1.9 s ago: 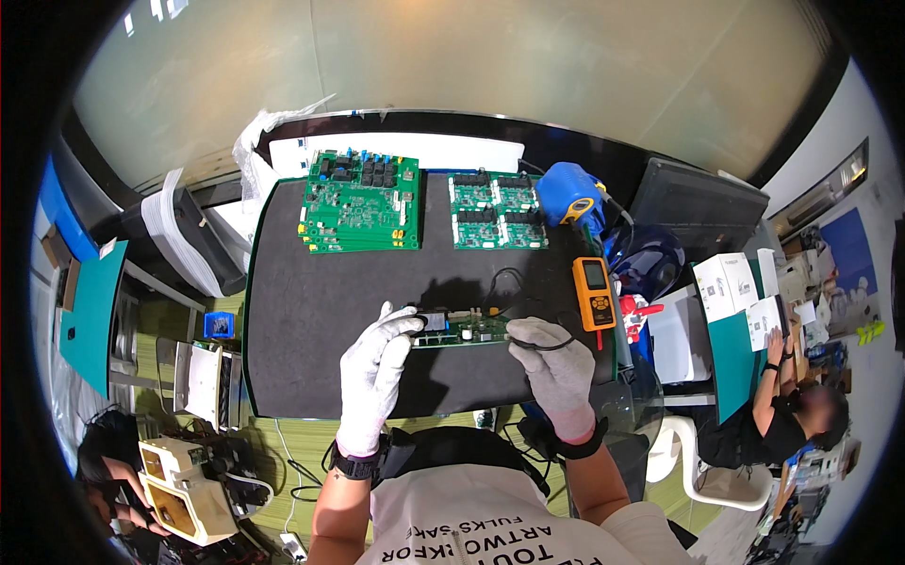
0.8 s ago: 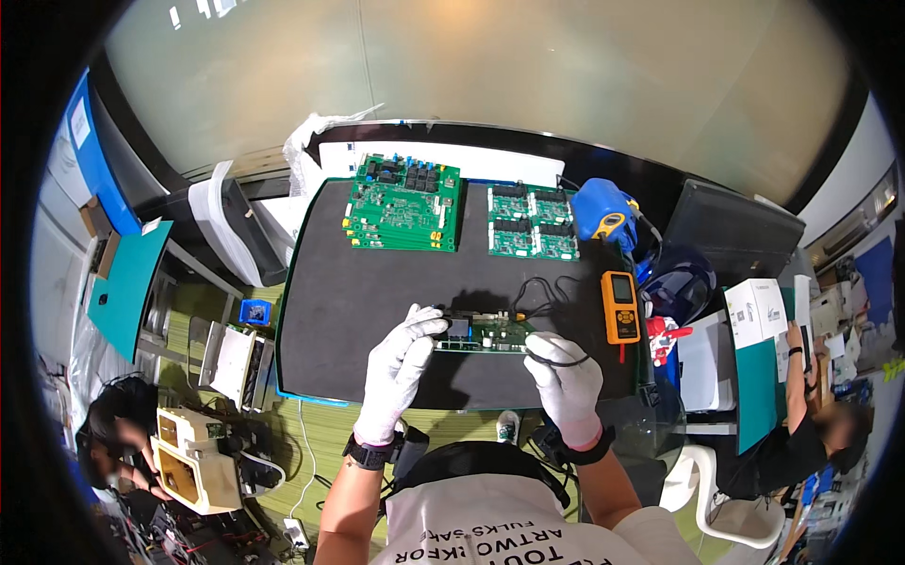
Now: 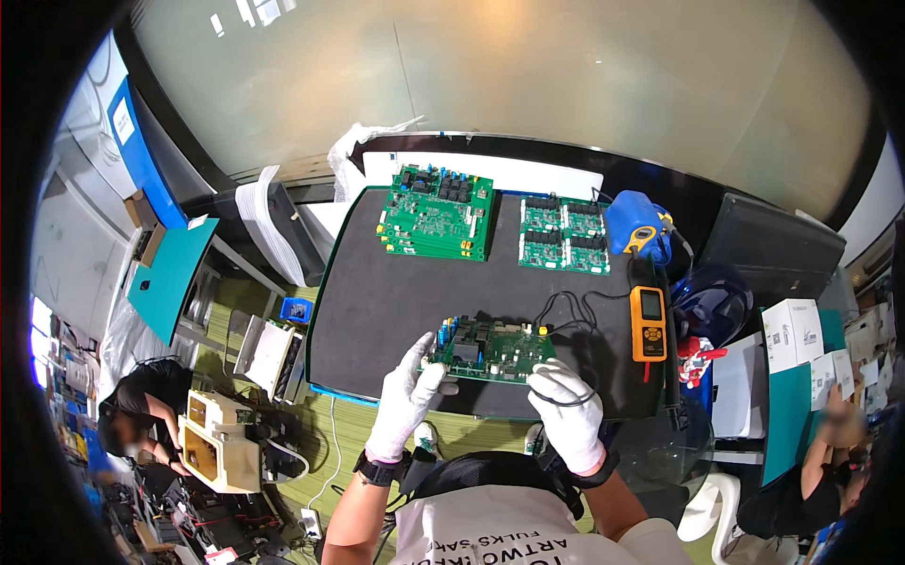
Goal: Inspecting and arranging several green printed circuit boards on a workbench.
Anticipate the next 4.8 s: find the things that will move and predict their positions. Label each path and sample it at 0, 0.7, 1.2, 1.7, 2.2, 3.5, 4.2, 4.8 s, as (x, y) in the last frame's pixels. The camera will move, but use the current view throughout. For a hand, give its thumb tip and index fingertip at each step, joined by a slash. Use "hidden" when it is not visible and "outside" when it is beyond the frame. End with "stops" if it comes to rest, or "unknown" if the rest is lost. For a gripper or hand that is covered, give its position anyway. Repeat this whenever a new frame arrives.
large green circuit board: (489, 350) (473, 361) (470, 345) (504, 359) (504, 356) (498, 362) stops
test probe with black cable: (546, 397) (622, 359) (683, 316) (666, 328) (658, 325) (513, 289) (473, 299) (473, 301)
left hand: (442, 366)/(428, 336) (400, 368)/(411, 356) (399, 319)/(412, 316) (456, 307)/(467, 310) (463, 310)/(473, 310) (446, 338)/(449, 303) unknown
right hand: (532, 398)/(532, 384) (609, 359)/(614, 345) (674, 319)/(674, 305) (655, 338)/(660, 321) (648, 332)/(653, 316) (507, 300)/(505, 288) (466, 312)/(469, 310) (467, 314)/(470, 311)

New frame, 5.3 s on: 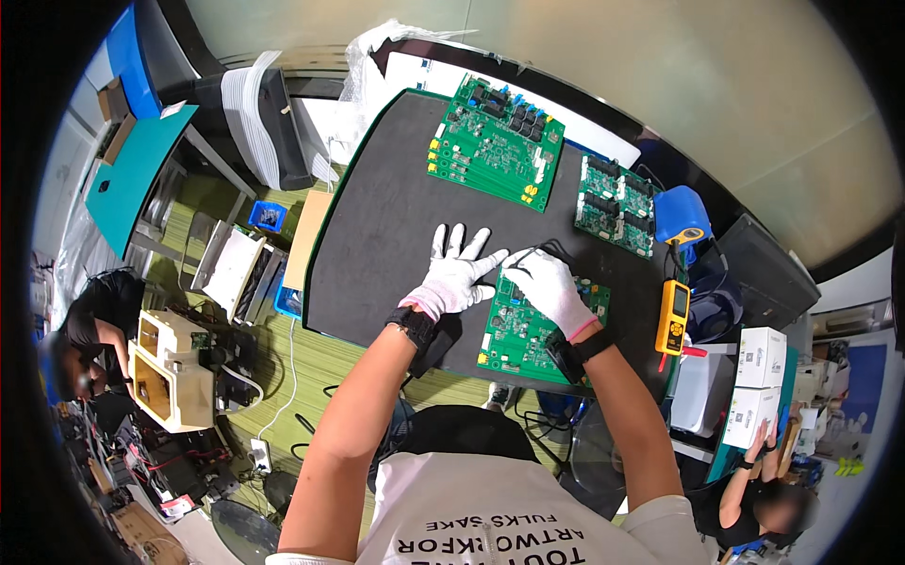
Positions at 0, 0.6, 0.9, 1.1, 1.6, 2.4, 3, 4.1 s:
test probe with black cable: (519, 257) (523, 259) (521, 260) (520, 261) (524, 275) (525, 277) hidden (523, 274)

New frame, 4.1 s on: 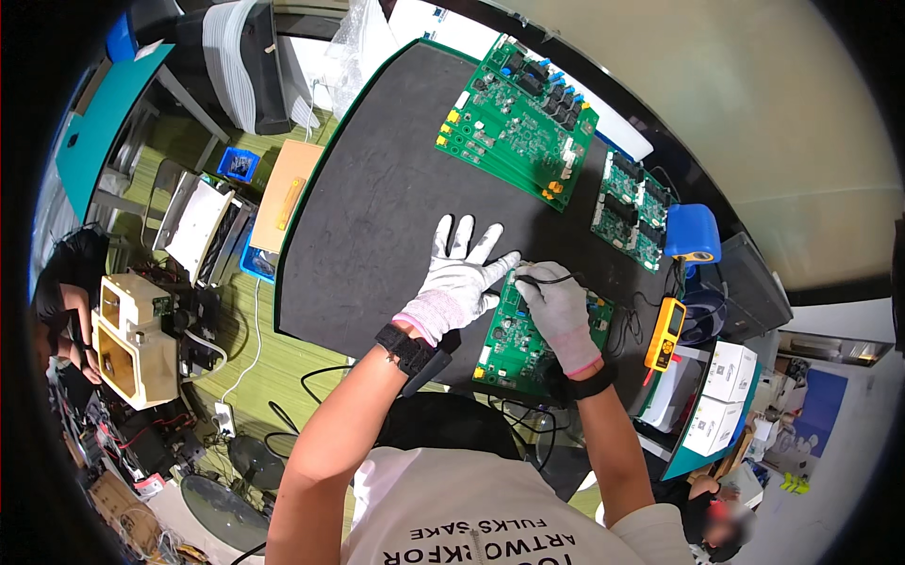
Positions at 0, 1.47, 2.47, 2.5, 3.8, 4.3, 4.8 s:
test probe with black cable: (530, 278) (530, 275) (529, 271) (530, 270) (499, 243) (495, 231) (497, 236)
left hand: (488, 304)/(515, 256) (487, 300)/(514, 254) (486, 297)/(510, 251) (486, 297)/(509, 251) (502, 256)/(497, 241) (505, 232)/(495, 222) (506, 241)/(494, 227)
right hand: (521, 283)/(520, 274) (520, 278)/(522, 270) (521, 278)/(524, 265) (521, 278)/(524, 265) (526, 324)/(552, 282) unknown

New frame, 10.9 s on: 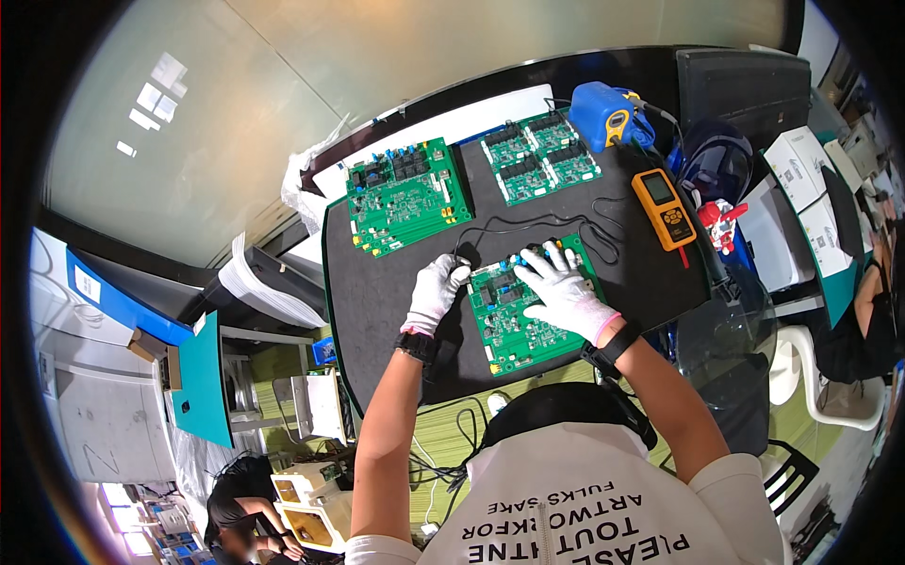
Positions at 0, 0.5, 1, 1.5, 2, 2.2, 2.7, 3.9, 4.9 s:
test probe with black cable: (462, 268) (462, 269) (464, 269) (462, 266) (462, 268) (464, 266) (463, 266) (434, 253) (463, 273)
left hand: (467, 269)/(462, 265) (466, 267)/(461, 264) (468, 268)/(462, 264) (467, 266)/(463, 264) (467, 268)/(462, 265) (468, 267)/(463, 263) (468, 269)/(462, 265) (436, 274)/(437, 250) (486, 346)/(476, 325)

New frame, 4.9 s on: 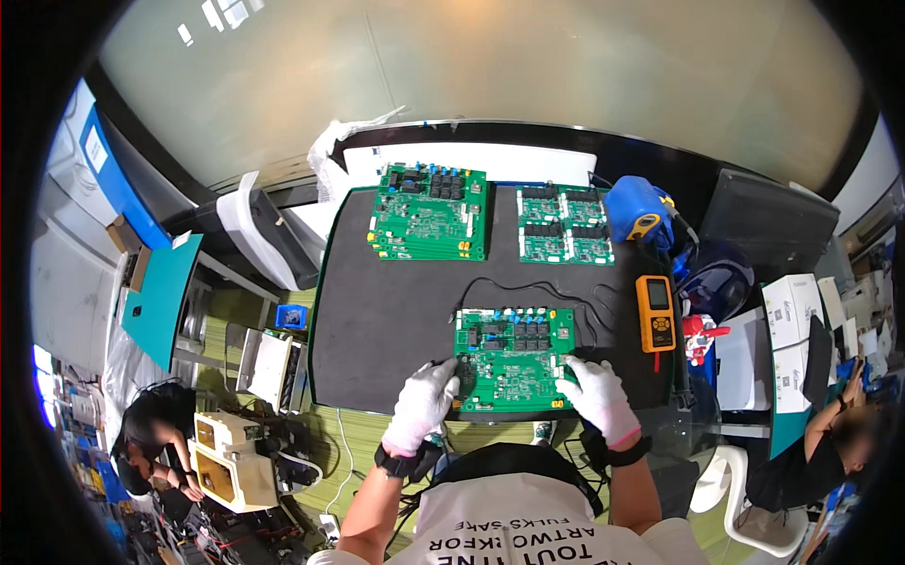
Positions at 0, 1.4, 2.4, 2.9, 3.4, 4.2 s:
test probe with black cable: (458, 307) (520, 307) (499, 305) (496, 306) (497, 305) (516, 303)
left hand: (455, 380)/(452, 357) (512, 325)/(498, 301) (477, 323)/(474, 302) unknown
right hand: (560, 383)/(568, 361) (507, 316)/(507, 320) (497, 294)/(515, 297) (497, 297)/(515, 299) (497, 297)/(515, 298) (512, 295)/(531, 297)

